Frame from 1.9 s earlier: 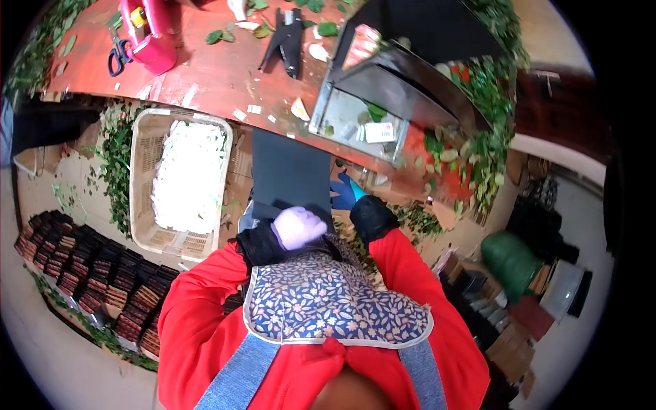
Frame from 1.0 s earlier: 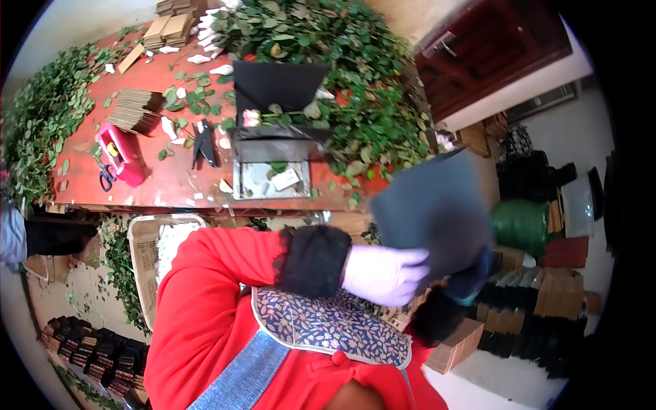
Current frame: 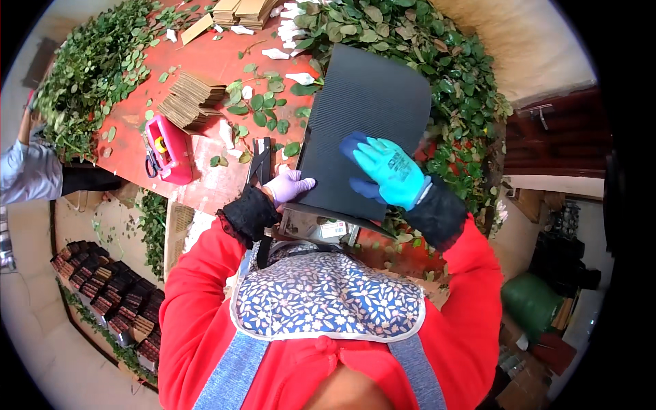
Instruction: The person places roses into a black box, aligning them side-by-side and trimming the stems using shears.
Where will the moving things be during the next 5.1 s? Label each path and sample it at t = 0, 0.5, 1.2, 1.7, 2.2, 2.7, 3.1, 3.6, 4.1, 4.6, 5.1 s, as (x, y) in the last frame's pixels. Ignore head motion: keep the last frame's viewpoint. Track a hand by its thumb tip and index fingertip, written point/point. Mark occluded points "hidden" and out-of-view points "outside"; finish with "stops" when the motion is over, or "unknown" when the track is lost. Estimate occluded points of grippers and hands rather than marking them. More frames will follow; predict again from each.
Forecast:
black corrugated wrapping sheet: (364, 128) (354, 152) (348, 153) (354, 150) (360, 163) (355, 156) stops
brown cardboard piece: hidden hidden hidden (198, 82) (297, 169) (320, 179) (312, 182) (308, 180) (319, 178) (321, 175) (323, 174)
left hand: (314, 182)/(310, 188) (307, 200)/(290, 205) (299, 190)/(276, 192) (201, 80)/(181, 80) (285, 195)/(295, 190) (322, 185)/(317, 182) (318, 186)/(309, 184) (308, 186)/(301, 185) (319, 181)/(317, 162) (316, 190)/(313, 165) (315, 190)/(311, 164)
right hand: (357, 180)/(348, 147) (335, 203)/(327, 166) (331, 209)/(325, 168) (332, 211)/(330, 171) (335, 217)/(332, 186) (351, 206)/(353, 190) (328, 203)/(323, 169) (325, 205)/(325, 172) (345, 177)/(350, 155) (411, 184)/(405, 175) (360, 210)/(357, 194)

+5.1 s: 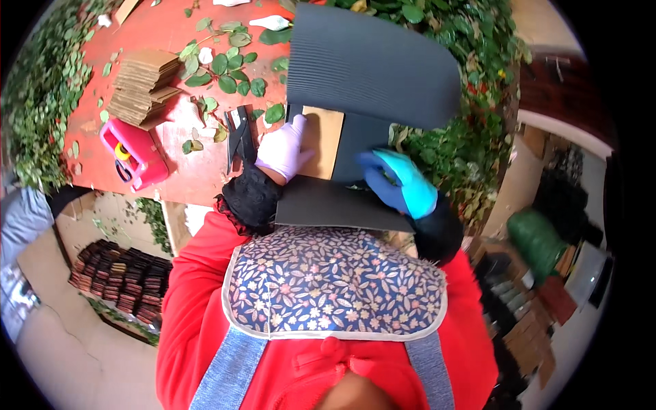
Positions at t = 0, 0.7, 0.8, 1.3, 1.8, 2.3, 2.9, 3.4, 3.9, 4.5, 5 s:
bunch of pink roses: hidden hidden hidden (392, 16) (392, 16) (338, 20) outside hidden outside (317, 17) (310, 17)
left hand: (311, 150)/(302, 121) (285, 167)/(273, 159) (293, 158)/(285, 138) (293, 157)/(293, 127) (305, 164)/(294, 134) (307, 163)/(300, 136) (307, 143)/(303, 137) (313, 141)/(311, 131) (314, 140)/(315, 128) (321, 138)/(322, 129) (317, 143)/(314, 138)
right hand: (368, 176)/(363, 155) (336, 163)/(321, 141) (335, 165)/(322, 142) (337, 195)/(323, 173) (347, 113)/(329, 105) (327, 45)/(326, 37) outside outside outside (357, 30)/(340, 12) (343, 32)/(331, 21)

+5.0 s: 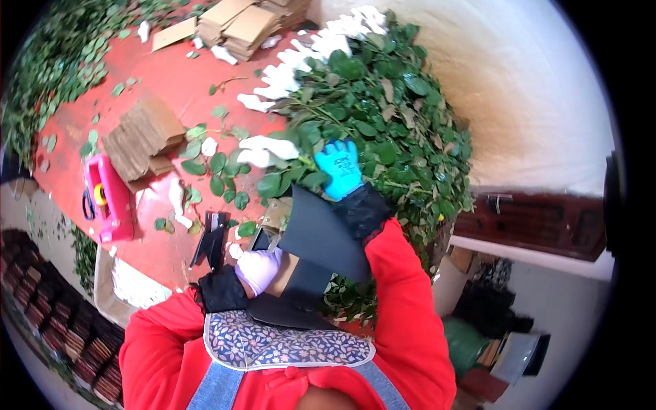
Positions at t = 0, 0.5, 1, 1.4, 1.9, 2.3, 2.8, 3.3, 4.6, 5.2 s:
bunch of pink roses: (313, 164) (517, 233) (518, 258) (448, 245) (341, 134) (338, 126) (509, 217) (421, 319) (313, 300) (327, 305)
left hand: (272, 260)/(271, 255) (270, 253)/(270, 247) (257, 257)/(266, 221) (257, 249)/(270, 220) (263, 249)/(269, 239) (266, 251)/(271, 241) (264, 258)/(271, 229) (263, 257)/(278, 225) (260, 282)/(258, 257) (262, 286)/(280, 276)
right hand: (325, 172)/(320, 160) (499, 230)/(507, 222) (513, 256)/(517, 235) (471, 231)/(465, 208) (351, 149)/(345, 123) (350, 144)/(350, 129) (496, 210)/(496, 193) (408, 328)/(403, 313) (332, 294)/(329, 289) (357, 287)/(347, 263)

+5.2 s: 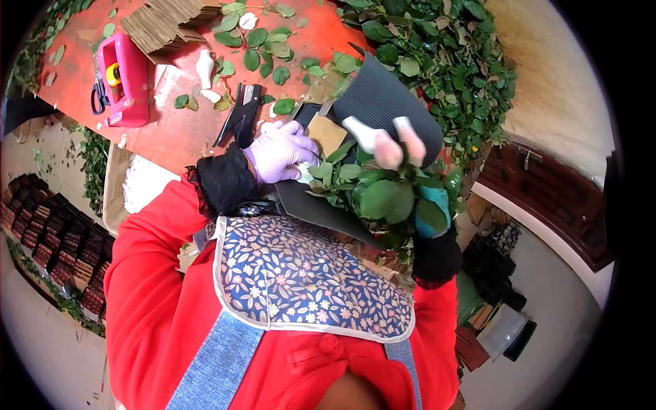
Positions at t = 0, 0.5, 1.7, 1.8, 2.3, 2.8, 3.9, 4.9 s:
bunch of pink roses: (381, 184) (376, 198) (364, 184) (368, 183) (369, 186) (348, 166) (335, 166) (353, 182)
left hand: (293, 174)/(315, 163) (292, 166)/(312, 163) (305, 168)/(326, 152) (303, 173)/(328, 155) (304, 175)/(319, 162) (293, 167)/(299, 154) (293, 170)/(320, 154) (276, 170)/(295, 145)
right hand: (406, 179)/(395, 152) (394, 210)/(398, 188) (380, 195)/(383, 175) (388, 197)/(390, 173) (470, 242)/(471, 221) (374, 155)/(371, 144) (356, 166)/(352, 150) (391, 189)/(389, 182)

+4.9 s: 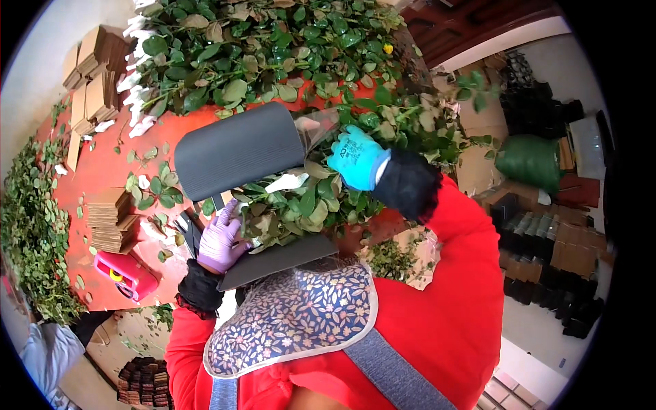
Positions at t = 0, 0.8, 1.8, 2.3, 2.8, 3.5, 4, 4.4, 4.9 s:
bunch of pink roses: (308, 200) (306, 198) (287, 195) (286, 198) (297, 194) (286, 207) (273, 214) (274, 215) (278, 220)
left hand: (248, 246)/(241, 221) (250, 240)/(249, 216) (254, 234)/(253, 210) (243, 197)/(240, 181) (239, 203)/(239, 187) (237, 207)/(226, 193) (195, 222)/(198, 219) (200, 210)/(202, 212) (224, 219)/(226, 224)
right hand: (346, 170)/(341, 165) (421, 183)/(419, 157) (300, 170)/(294, 164) (298, 180)/(283, 167) (373, 163)/(360, 142) (267, 188)/(268, 185) (265, 194)/(261, 182) (265, 190)/(260, 177) (287, 209)/(267, 199)

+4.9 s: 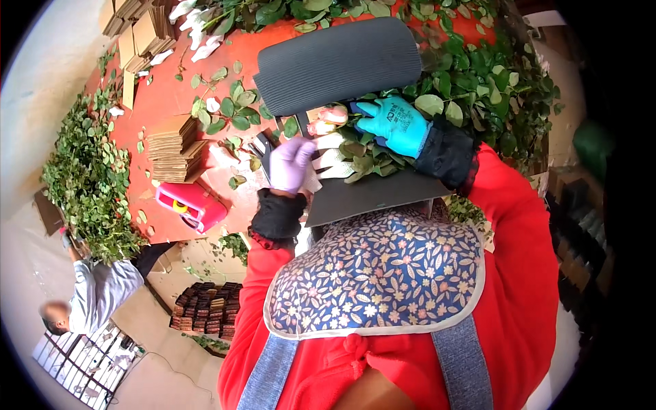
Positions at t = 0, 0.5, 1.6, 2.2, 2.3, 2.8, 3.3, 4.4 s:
bunch of pink roses: (369, 149) (373, 146) (370, 122) (378, 117) (365, 118) (376, 119) (374, 119) (370, 124)
left hand: (307, 143)/(308, 148) (317, 167)/(317, 170) (338, 170)/(330, 165) (296, 205)/(305, 188) (321, 186)/(337, 172) (323, 162)/(327, 154) (316, 152)/(319, 136) (329, 194)/(347, 176)
right hand: (379, 136)/(358, 124) (389, 143)/(370, 132) (364, 159)/(368, 152) (375, 158)/(378, 153) (369, 157)/(371, 152) (370, 161)/(380, 153) (368, 162)/(379, 154) (364, 154)/(371, 152)

